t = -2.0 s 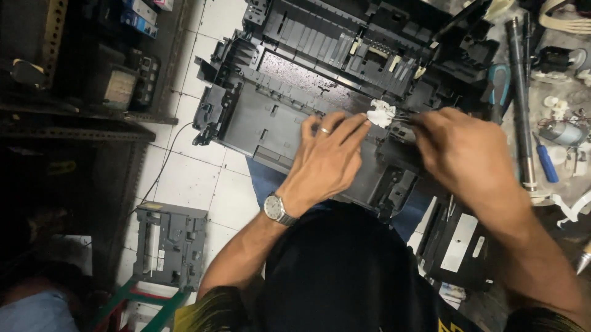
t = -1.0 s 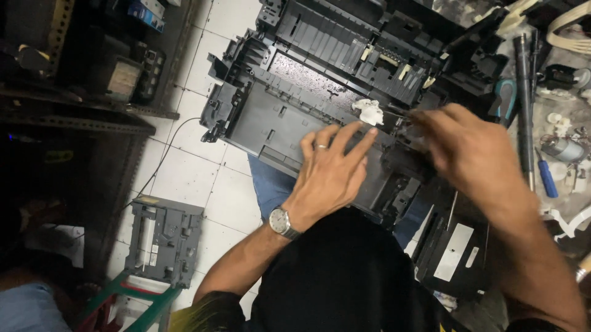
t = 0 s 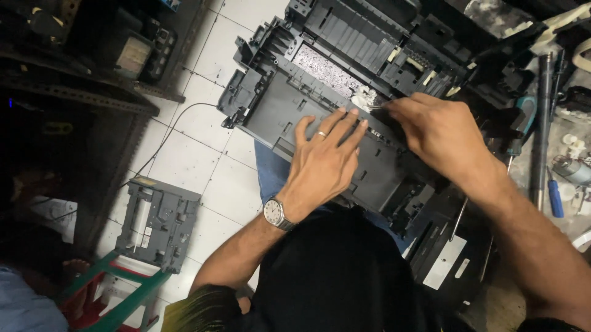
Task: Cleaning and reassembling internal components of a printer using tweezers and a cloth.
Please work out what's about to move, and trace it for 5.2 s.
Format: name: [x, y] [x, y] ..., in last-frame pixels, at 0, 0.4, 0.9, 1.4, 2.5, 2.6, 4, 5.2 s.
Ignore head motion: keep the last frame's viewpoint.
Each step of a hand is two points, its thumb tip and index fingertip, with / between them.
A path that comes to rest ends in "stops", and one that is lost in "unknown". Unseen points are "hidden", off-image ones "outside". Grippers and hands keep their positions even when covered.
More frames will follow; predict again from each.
metal tweezers: [380, 107] [392, 100] [390, 107] [393, 107] [376, 92] [377, 92] [374, 102] [378, 85]
left hand: [355, 150]/[365, 125] [354, 150]/[365, 125] [353, 151]/[365, 126] [352, 152]/[365, 126] [352, 152]/[364, 125] [352, 151]/[364, 126] [352, 154]/[364, 125] [220, 128]/[219, 108]
right hand: [398, 116]/[387, 105] [414, 118]/[408, 102] [399, 122]/[391, 108] [411, 126]/[401, 107] [397, 103]/[382, 92] [399, 103]/[383, 94] [392, 113]/[381, 101] [406, 102]/[392, 80]

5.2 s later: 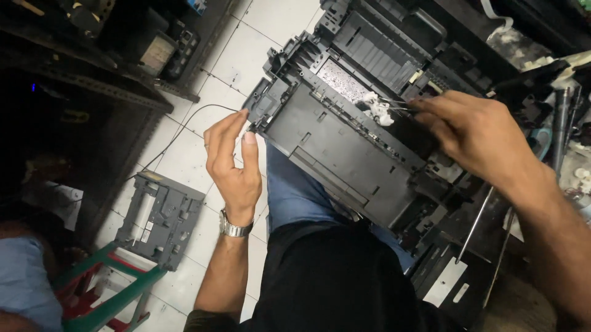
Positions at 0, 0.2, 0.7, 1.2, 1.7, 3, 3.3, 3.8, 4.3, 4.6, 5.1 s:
metal tweezers: [400, 105] [404, 105] [387, 117] [413, 117] [395, 118] [383, 116] [376, 110] [343, 83] [386, 112] [368, 92] [351, 85]
crumpled white cloth wad: [379, 109] [378, 109] [373, 117] [381, 116] [373, 115] [363, 112] [357, 107] [330, 76] [361, 108] [342, 88] [334, 84]
black plastic printer chassis: [386, 111] [386, 111] [384, 122] [380, 122] [383, 120] [380, 119] [379, 117] stops
left hand: [248, 134]/[247, 115] [253, 134]/[254, 118] [261, 152]/[261, 140] [260, 153]/[259, 142] [260, 153]/[261, 140] [259, 153]/[260, 141] [260, 155]/[260, 141] stops
right hand: [426, 124]/[415, 102] [432, 126]/[422, 105] [407, 133]/[391, 118] [453, 137]/[437, 115] [423, 131]/[404, 115] [424, 141]/[395, 114] [419, 124]/[386, 110] [372, 99]/[354, 92] [405, 121]/[390, 113] [383, 94]/[370, 85] [371, 94]/[355, 85]

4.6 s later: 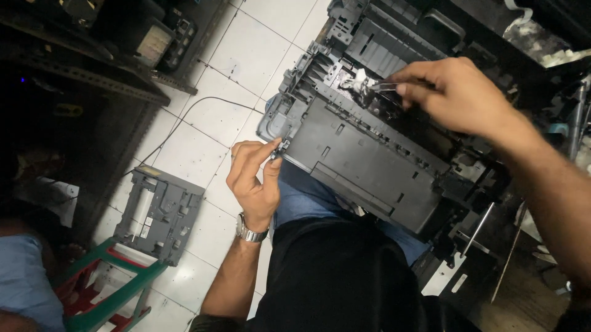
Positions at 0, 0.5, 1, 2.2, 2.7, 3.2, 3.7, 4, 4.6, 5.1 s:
metal tweezers: [386, 87] [368, 80] [409, 109] [385, 98] [357, 90] [416, 123] [373, 83] [393, 98] [379, 87] [362, 91]
crumpled white cloth wad: [358, 83] [350, 79] [390, 104] [370, 101] [345, 85] [399, 122] [356, 81] [374, 94] [362, 85] [348, 90]
black plastic printer chassis: [398, 109] [399, 112] [399, 115] [401, 114] [405, 115] [405, 117] [405, 116] [404, 117] [401, 117] [409, 119]
right hand: [403, 89]/[387, 80] [389, 90]/[373, 80] [438, 126]/[418, 112] [419, 102]/[384, 99] [392, 99]/[360, 93] [464, 131]/[417, 124] [399, 88]/[374, 80] [431, 108]/[393, 97] [415, 102]/[380, 85] [404, 97]/[365, 89]

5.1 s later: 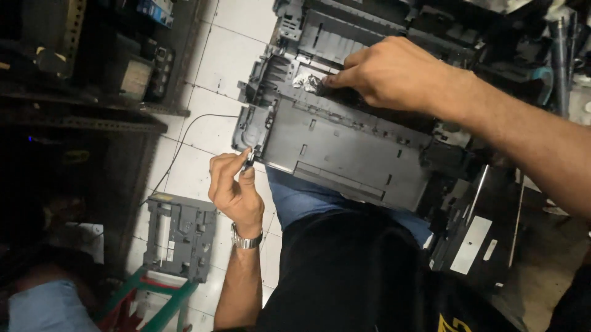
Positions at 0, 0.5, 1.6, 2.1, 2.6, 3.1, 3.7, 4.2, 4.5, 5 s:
metal tweezers: [323, 82] [371, 98] [433, 120] [435, 119] [406, 112] [392, 106] [395, 105] [441, 124] [447, 124] [400, 108]
crumpled white cloth wad: [309, 84] [355, 99] [411, 115] [405, 112] [391, 108] [382, 100] [383, 100] [427, 119] [434, 121] [384, 104]
black plastic printer chassis: [368, 101] [374, 104] [381, 107] [380, 105] [378, 105] stops
left hand: [249, 167]/[248, 152] [248, 167]/[248, 153] [402, 159]/[406, 132] [409, 146]/[404, 120] [378, 156]/[379, 140] [377, 155]/[374, 133] stops
right hand: [365, 78]/[326, 80] [415, 101]/[371, 100] [448, 137]/[443, 117] [460, 140]/[455, 119] [428, 135]/[411, 111] [411, 129]/[395, 101] [410, 126]/[394, 109] [463, 143]/[444, 122] [465, 145]/[451, 130] [416, 121]/[398, 109]

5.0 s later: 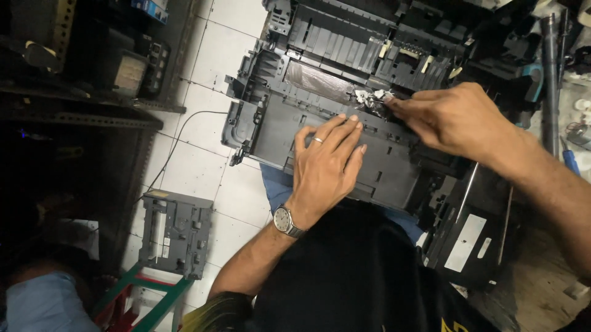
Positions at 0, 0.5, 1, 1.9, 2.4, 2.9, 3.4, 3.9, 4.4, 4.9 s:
metal tweezers: [388, 102] [392, 107] [383, 105] [383, 94] [378, 104] [379, 103] [359, 101] [314, 82] [312, 64] [332, 73]
crumpled white cloth wad: [372, 99] [377, 108] [367, 104] [369, 95] [366, 104] [367, 101] [346, 99] [308, 87] [307, 75] [323, 81]
right hand: [404, 115]/[386, 103] [422, 115]/[394, 108] [409, 112]/[388, 110] [402, 108]/[385, 94] [399, 123]/[382, 113] [404, 117]/[381, 104] [379, 115]/[360, 104] [328, 90]/[320, 89] [334, 75]/[320, 72] [352, 87]/[343, 83]

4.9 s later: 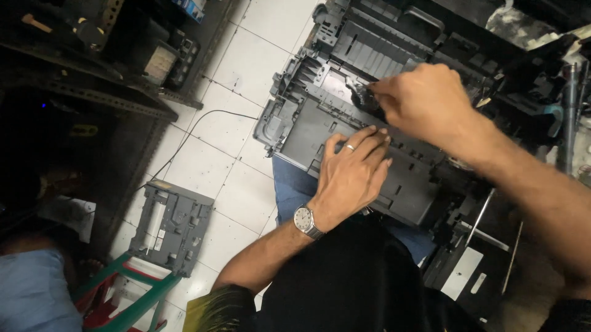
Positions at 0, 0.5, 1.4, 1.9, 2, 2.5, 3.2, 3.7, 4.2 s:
metal tweezers: [368, 87] [387, 103] [435, 100] [440, 122] [437, 125] [457, 139] [458, 139] [415, 106] [405, 103]
crumpled white cloth wad: [358, 93] [379, 110] [416, 107] [425, 120] [420, 121] [444, 134] [442, 140] [406, 112] [392, 108]
black plastic printer chassis: [392, 112] [396, 114] [408, 115] [409, 116] [409, 116] [405, 115] [402, 115] [396, 114] [393, 114]
left hand: [391, 158]/[390, 143] [391, 161]/[390, 142] [397, 161]/[397, 145] [405, 163]/[406, 149] [404, 164]/[406, 150] [398, 162]/[399, 147] [396, 161]/[396, 148] [394, 162]/[392, 149] [391, 163]/[390, 150]
right hand: [385, 102]/[377, 98] [403, 102]/[387, 102] [450, 103]/[434, 93] [453, 134]/[445, 118] [447, 137]/[438, 122] [468, 148]/[460, 140] [468, 142]/[455, 137] [427, 112]/[420, 100] [414, 112]/[407, 100]

